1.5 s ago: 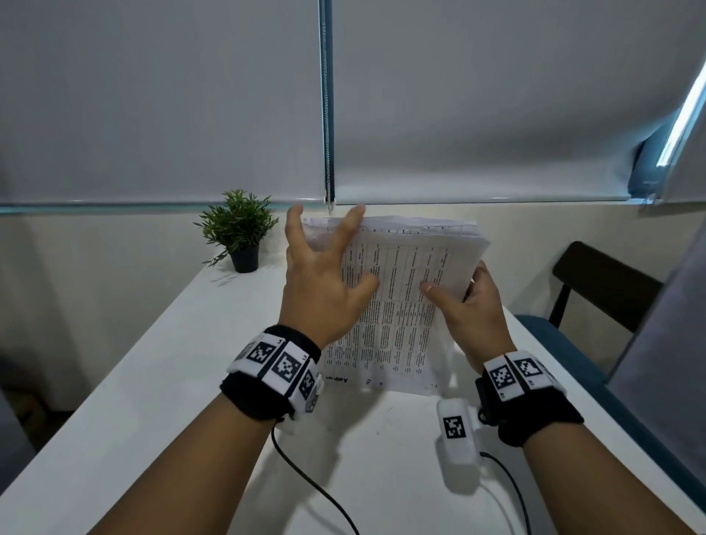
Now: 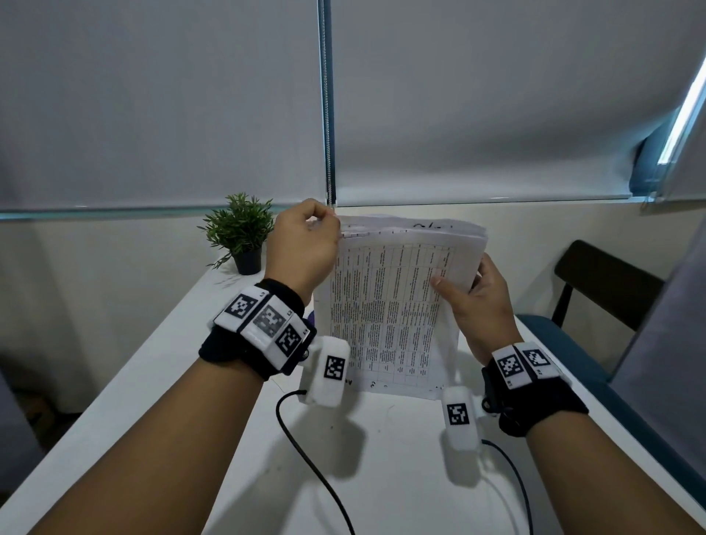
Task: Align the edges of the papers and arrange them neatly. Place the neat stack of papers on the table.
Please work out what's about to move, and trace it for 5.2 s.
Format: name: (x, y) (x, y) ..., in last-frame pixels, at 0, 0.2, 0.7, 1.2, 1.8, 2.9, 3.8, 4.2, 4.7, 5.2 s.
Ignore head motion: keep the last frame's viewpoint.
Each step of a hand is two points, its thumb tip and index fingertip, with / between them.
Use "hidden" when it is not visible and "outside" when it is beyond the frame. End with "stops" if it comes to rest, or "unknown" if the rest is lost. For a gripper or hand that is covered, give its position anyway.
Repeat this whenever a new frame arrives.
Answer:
stack of printed white papers: (393, 308) (394, 307) (394, 307) (394, 325) (377, 296) (372, 350) (375, 310) (352, 367) stops
left hand: (331, 218)/(343, 229) (327, 222)/(333, 234) (366, 250)/(354, 205) (347, 263)/(345, 230) (300, 293)/(302, 272) (296, 337)/(290, 308) (362, 364)/(349, 342) (324, 409)/(308, 398) (310, 380)/(283, 367) (331, 393)/(341, 358)
right hand: (432, 279)/(446, 258) (435, 281)/(447, 260) (435, 281)/(440, 260) (428, 319)/(435, 290) (444, 303)/(508, 251) (440, 341)/(439, 318) (413, 360)/(407, 348) (409, 393)/(417, 380) (419, 372)/(431, 367) (371, 389)/(358, 359)

